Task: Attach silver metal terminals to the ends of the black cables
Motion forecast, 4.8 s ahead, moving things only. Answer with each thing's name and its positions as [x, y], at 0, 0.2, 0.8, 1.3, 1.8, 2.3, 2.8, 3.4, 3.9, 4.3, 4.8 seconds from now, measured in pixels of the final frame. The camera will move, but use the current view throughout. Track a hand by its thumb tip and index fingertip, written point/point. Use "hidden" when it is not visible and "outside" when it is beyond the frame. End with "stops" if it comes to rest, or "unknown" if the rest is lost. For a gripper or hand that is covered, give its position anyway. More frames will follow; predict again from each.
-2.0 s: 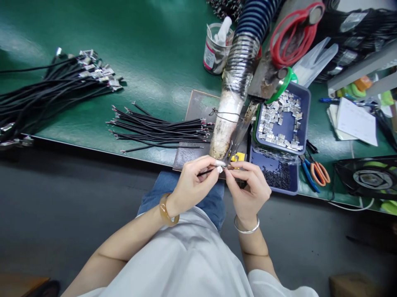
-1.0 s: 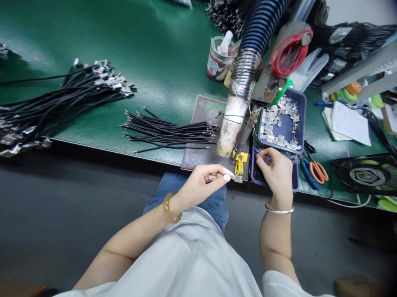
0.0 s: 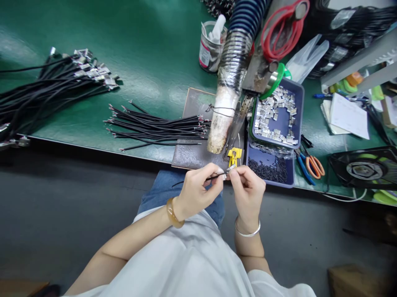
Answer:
black cable: [210, 178] [210, 179] [205, 176] [204, 175] [206, 173] [206, 173] [205, 174] [213, 194] [221, 189] [213, 200] [170, 189]
silver metal terminal: [231, 169] [228, 177] [227, 173] [223, 167] [223, 164] [223, 163] [223, 168] [210, 175] [197, 182] [166, 184] [136, 186]
left hand: [222, 177]/[222, 181] [222, 180]/[224, 183] [220, 175]/[224, 177] [217, 166]/[222, 169] [218, 163]/[222, 168] [219, 163]/[222, 168] [217, 167]/[221, 172] [206, 222]/[209, 233] [213, 227]/[224, 228] [224, 202]/[231, 211] [213, 204]/[214, 208]
right hand: [230, 171]/[227, 179] [229, 172]/[231, 184] [230, 173]/[227, 173] [228, 173]/[227, 173] [228, 168]/[227, 169] [227, 166]/[226, 169] [226, 172]/[225, 176] [219, 201]/[225, 210] [244, 209]/[254, 220] [249, 209]/[246, 210] [282, 115]/[283, 117]

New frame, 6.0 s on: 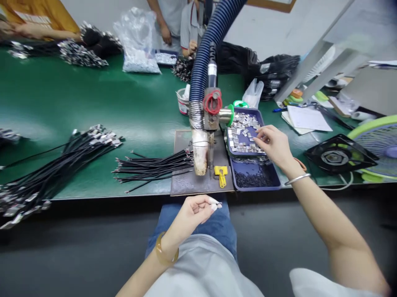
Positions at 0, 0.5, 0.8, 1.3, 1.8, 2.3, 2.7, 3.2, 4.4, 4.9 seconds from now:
black cable: [203, 207] [217, 213] [213, 214] [201, 195] [201, 194] [203, 199] [204, 198] [200, 196] [200, 190] [199, 187]
silver metal terminal: hidden hidden [253, 142] [219, 197] [220, 186] [218, 192] [218, 191] [217, 188] [214, 182] [214, 182]
left hand: [220, 205]/[219, 208] [233, 211]/[229, 221] [229, 211]/[226, 219] [217, 193]/[213, 200] [216, 191]/[208, 199] [217, 194]/[218, 197] [215, 194]/[218, 196] [214, 190]/[216, 192] [210, 184]/[211, 190] [211, 182]/[212, 185]
right hand: [256, 140]/[259, 142] [255, 142]/[257, 143] [253, 142]/[256, 143] [225, 201]/[221, 204] [224, 196]/[221, 195] [221, 191]/[218, 190] [219, 192]/[218, 192] [227, 192]/[222, 190] [218, 190]/[216, 191] [217, 189]/[214, 188]

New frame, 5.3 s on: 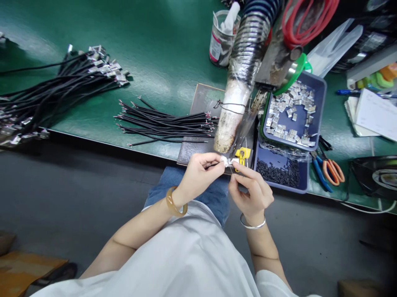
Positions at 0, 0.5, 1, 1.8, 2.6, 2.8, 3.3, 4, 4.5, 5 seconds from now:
black cable: [212, 164] [213, 165] [213, 163] [213, 164] [213, 164] [213, 165] [215, 174] [210, 179] stops
silver metal terminal: [231, 163] [232, 164] [231, 162] [233, 163] [233, 162] [232, 163] [236, 174] [232, 177] [232, 175] [229, 178]
left hand: [228, 165]/[227, 171] [227, 167]/[227, 173] [225, 165]/[228, 168] [228, 166]/[227, 169] [228, 164]/[227, 169] [227, 166]/[227, 172] [230, 177]/[231, 180] [226, 179]/[234, 178] [228, 176]/[230, 179] [228, 181]/[224, 186]
right hand: [231, 175]/[231, 180] [234, 172]/[233, 172] [233, 170]/[232, 173] [233, 171]/[233, 174] [233, 170]/[230, 170] [233, 171]/[232, 174] [241, 174]/[240, 176] [238, 174]/[238, 176] [237, 174]/[237, 176] [231, 182]/[229, 185]

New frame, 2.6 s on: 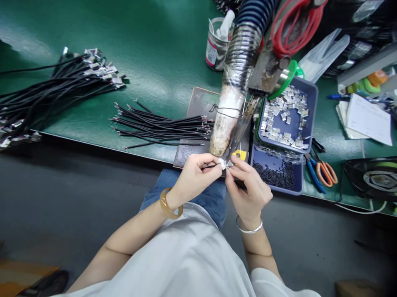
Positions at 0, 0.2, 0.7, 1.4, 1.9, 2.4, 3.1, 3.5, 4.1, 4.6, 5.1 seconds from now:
black cable: [209, 167] [209, 168] [211, 177] [206, 182] [207, 178] [208, 180] [207, 173] [209, 168] [210, 170] [206, 182] [207, 180]
silver metal terminal: [228, 164] [228, 166] [232, 176] [228, 179] [228, 177] [225, 180] [228, 170] [229, 166] [230, 169] [230, 177] [232, 180]
left hand: [224, 167]/[223, 172] [223, 169]/[222, 174] [226, 179]/[227, 182] [222, 182]/[230, 181] [224, 179]/[226, 182] [224, 183]/[220, 189] [223, 173]/[224, 176] [224, 168]/[224, 171] [224, 171]/[226, 175] [223, 179]/[220, 186] [222, 179]/[228, 182]
right hand: [229, 172]/[226, 173] [229, 174]/[228, 176] [237, 176]/[236, 178] [233, 177]/[234, 179] [233, 176]/[233, 178] [227, 184]/[224, 187] [229, 176]/[227, 175] [229, 172]/[228, 171] [234, 175]/[235, 177] [238, 180]/[237, 180] [250, 182]/[248, 180]

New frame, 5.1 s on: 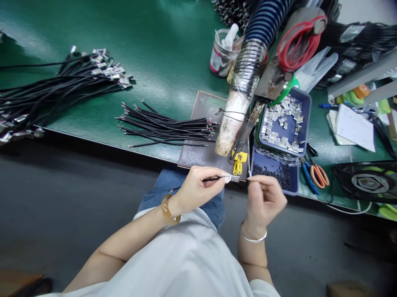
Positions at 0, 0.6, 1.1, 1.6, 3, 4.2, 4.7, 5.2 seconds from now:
black cable: [212, 179] [212, 168] [213, 166] [212, 167] hidden hidden hidden hidden
silver metal terminal: [235, 179] [232, 165] [233, 164] [233, 165] hidden hidden hidden hidden
left hand: [226, 178]/[231, 181] [227, 166]/[227, 170] stops
right hand: [252, 181]/[251, 179] [232, 174]/[233, 175] [232, 174]/[233, 176] [232, 174]/[233, 176] [274, 162]/[274, 163] [272, 163]/[272, 163] [269, 163]/[270, 164] [273, 167]/[271, 170]

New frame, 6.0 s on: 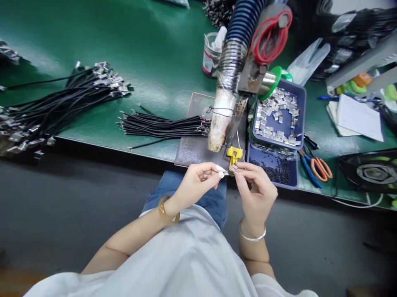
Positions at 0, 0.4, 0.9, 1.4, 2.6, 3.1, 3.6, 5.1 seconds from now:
black cable: [208, 175] [207, 176] [205, 171] [207, 164] [209, 168] [207, 162] [207, 163] [207, 165]
silver metal terminal: [233, 169] [224, 171] [224, 170] [225, 162] stops
left hand: [228, 175]/[225, 178] [227, 177]/[223, 182] [223, 172]/[224, 173] [221, 163]/[222, 167] [221, 166]/[222, 174] [220, 161]/[223, 165] [218, 162]/[222, 168] [219, 164]/[222, 168]
right hand: [238, 175]/[235, 175] [226, 175]/[224, 177] [229, 176]/[229, 176] [228, 170]/[226, 173] [230, 168]/[229, 168] [228, 165]/[227, 168] [228, 168]/[227, 171] [228, 168]/[229, 172]

